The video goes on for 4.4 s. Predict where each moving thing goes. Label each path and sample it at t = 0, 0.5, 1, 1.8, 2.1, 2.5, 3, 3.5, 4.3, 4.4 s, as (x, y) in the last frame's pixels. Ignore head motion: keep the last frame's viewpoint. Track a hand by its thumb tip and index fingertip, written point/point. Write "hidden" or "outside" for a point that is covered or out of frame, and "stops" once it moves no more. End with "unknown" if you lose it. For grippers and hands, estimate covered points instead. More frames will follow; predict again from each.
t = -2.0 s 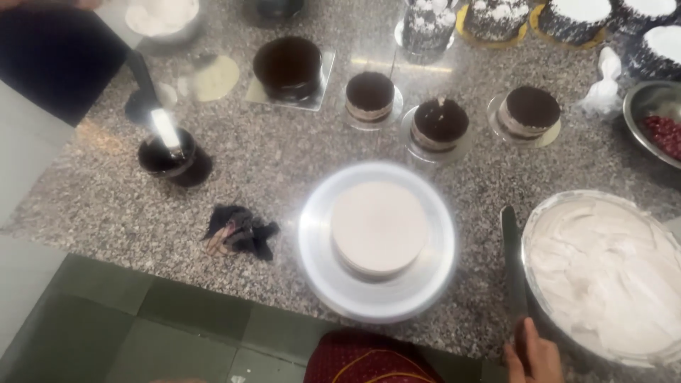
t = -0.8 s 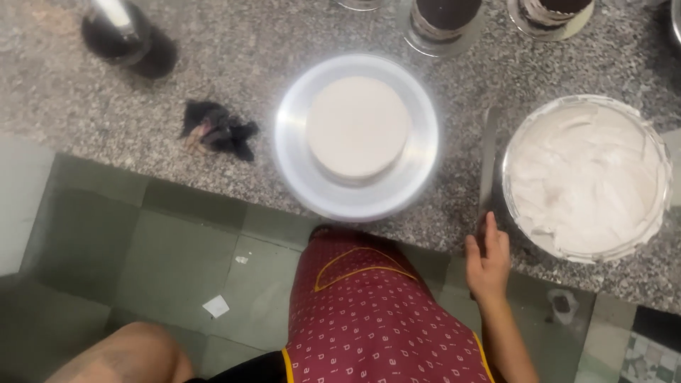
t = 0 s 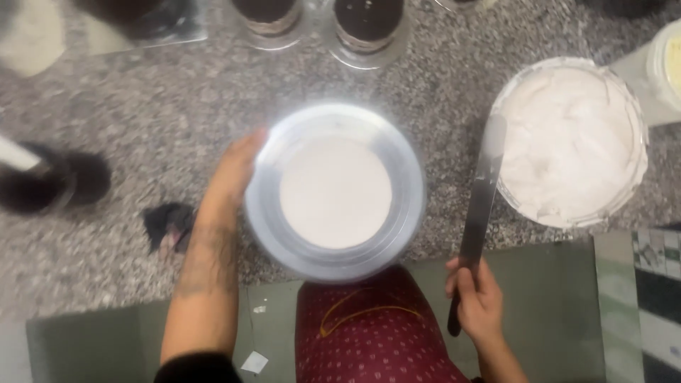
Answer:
long metal icing spatula with black handle: (476, 226) (461, 259) (398, 296) (394, 306) (396, 304) (397, 312) (397, 305) (528, 248) (512, 254) (503, 245)
round metal cake turntable: (335, 191) (342, 193) (342, 193) (342, 193) (342, 193) (342, 193) (342, 193) (342, 193) (326, 179) (332, 187)
left hand: (259, 134)/(271, 134) (422, 362)/(430, 291) (465, 356)/(466, 329) (468, 360)/(463, 333) (465, 361)/(458, 335) (463, 363)/(461, 335) (458, 358)/(458, 328) (359, 348)/(355, 316) (274, 244)/(282, 228) (376, 344)/(377, 315)
right hand: (462, 269)/(452, 263) (461, 322)/(459, 301) (436, 377)/(433, 352) outside/(422, 374) outside/(427, 365) outside outside/(433, 369) (496, 294)/(523, 276) (479, 316)/(507, 279) (482, 318)/(501, 277)

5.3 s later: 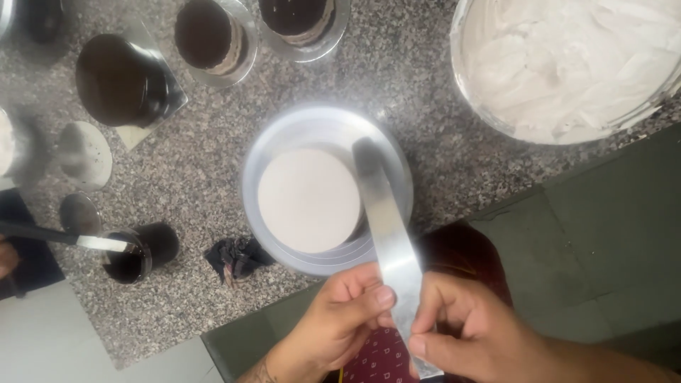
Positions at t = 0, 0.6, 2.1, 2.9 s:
long metal icing spatula with black handle: (400, 271) (403, 273) (410, 283) (406, 245)
left hand: (385, 290)/(411, 285) (387, 290)/(411, 283) (396, 296)/(416, 293) (392, 250)/(409, 244)
right hand: (415, 344)/(425, 333) (420, 342)/(425, 334) (423, 353)/(430, 343) (421, 285)/(416, 274)

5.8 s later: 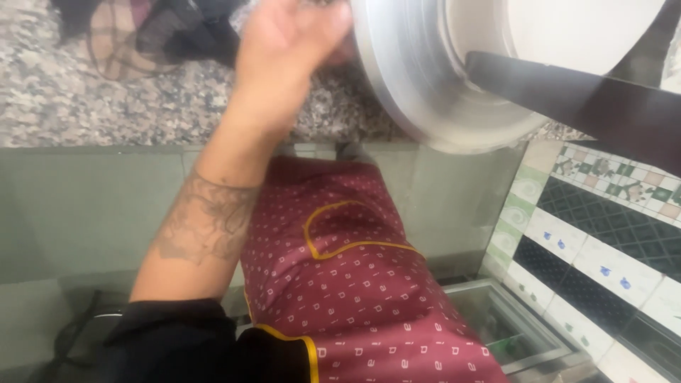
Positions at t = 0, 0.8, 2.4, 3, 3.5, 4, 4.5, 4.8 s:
long metal icing spatula with black handle: hidden hidden (638, 142) (505, 173) (487, 183) (521, 148) (539, 174) (526, 134)
round metal cake turntable: (500, 21) (504, 17) outside outside outside stops
round white frosted cake: (553, 23) (556, 18) outside outside outside stops
left hand: (379, 58)/(374, 16) (407, 120)/(399, 80) outside outside (412, 216)/(419, 180) (345, 180)/(345, 151) (293, 127)/(295, 112) (316, 136)/(318, 123)

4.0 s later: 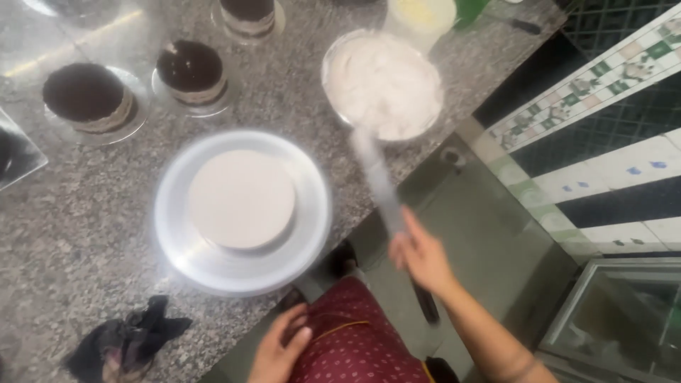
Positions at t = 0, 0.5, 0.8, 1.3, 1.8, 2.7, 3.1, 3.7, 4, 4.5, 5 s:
long metal icing spatula with black handle: (394, 220) (443, 209) (401, 201) (449, 126) (482, 146) (462, 117) (550, 66) (446, 93) (451, 86) (436, 52) (414, 113)
large metal bowl of whipped cream: (382, 85) (382, 85) (382, 85) (382, 85) (382, 85) (382, 85) (382, 85) (382, 85) (416, 40) (398, 55) (407, 63)
left hand: (306, 329)/(301, 306) (266, 313)/(266, 300) (280, 309)/(281, 296) (279, 304)/(279, 295) (303, 276)/(303, 269) (330, 263)/(327, 259) (336, 255)/(334, 252) (382, 174)/(359, 158) (422, 109)/(373, 75) (416, 145)/(356, 106) (419, 152)/(381, 116)
right hand: (397, 242)/(400, 209) (447, 221)/(445, 192) (404, 203)/(401, 172) (464, 126)/(445, 110) (492, 157)/(487, 144) (489, 141)/(474, 118) (574, 76)/(523, 70) (477, 102)/(452, 82) (466, 98)/(448, 95) (472, 73)/(455, 67) (443, 109)/(430, 104)

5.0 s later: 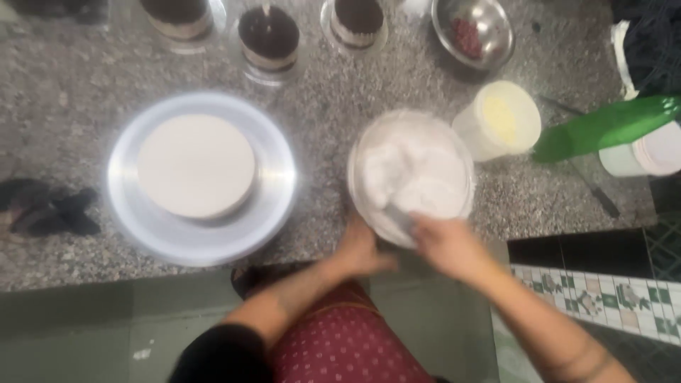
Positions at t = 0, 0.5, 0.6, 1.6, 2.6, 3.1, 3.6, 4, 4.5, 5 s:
long metal icing spatula with black handle: (404, 221) (443, 235) (393, 233) (418, 226) (430, 215) (391, 249) (452, 225) (442, 231) (470, 254) (531, 303)
large metal bowl of whipped cream: (411, 178) (402, 177) (411, 180) (412, 191) (399, 193) (407, 199) (419, 201) (416, 186) (425, 180) (433, 184)
left hand: (391, 258)/(377, 205) (385, 249)/(357, 190) (392, 264)/(372, 205) (382, 281)/(360, 196) (362, 277)/(338, 199) (387, 260)/(369, 208) (383, 269)/(371, 196) (407, 248)/(387, 203) (408, 238)/(360, 195) (415, 238)/(380, 188)
right hand: (430, 234)/(424, 221) (444, 243)/(441, 234) (420, 246)/(415, 231) (430, 239)/(423, 225) (435, 249)/(424, 225) (421, 256)/(413, 243) (452, 248)/(446, 230) (450, 246)/(445, 227) (499, 299)/(484, 273) (566, 343)/(560, 324)

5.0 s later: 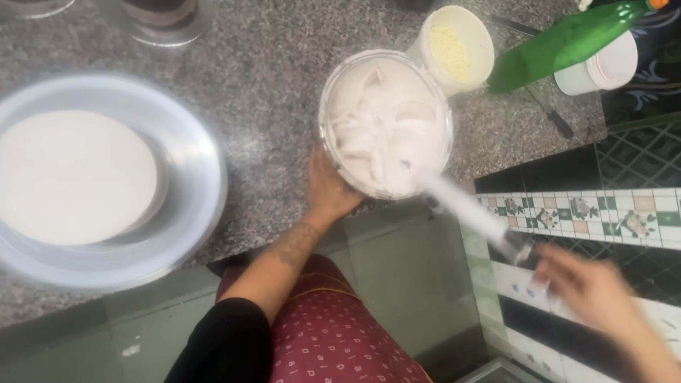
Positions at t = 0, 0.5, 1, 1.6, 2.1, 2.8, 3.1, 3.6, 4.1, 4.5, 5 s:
long metal icing spatula with black handle: (500, 235) (442, 197) (447, 170) (349, 213) (366, 196) (433, 246) (514, 217) (387, 185) (424, 189) (358, 200) (410, 192)
large metal bowl of whipped cream: (385, 124) (386, 120) (381, 123) (385, 126) (385, 126) (385, 126) (378, 135) (375, 132) (368, 129) (367, 146) (359, 141)
left hand: (376, 186)/(329, 135) (372, 186)/(329, 134) (373, 190)/(331, 139) (349, 204)/(339, 163) (347, 200)/(333, 157) (355, 194)/(326, 147) (362, 195)/(325, 142) (366, 215)/(338, 154) (362, 201)/(320, 135) (361, 202)/(318, 132) (344, 216)/(314, 152)
right hand: (535, 270)/(529, 251) (458, 233)/(456, 209) (461, 222)/(461, 197) (352, 242)/(364, 211) (355, 222)/(372, 200) (472, 291)/(444, 252) (537, 245)/(508, 211) (418, 197)/(413, 185) (418, 206)/(417, 197) (390, 208)/(390, 200) (403, 202)/(397, 199)

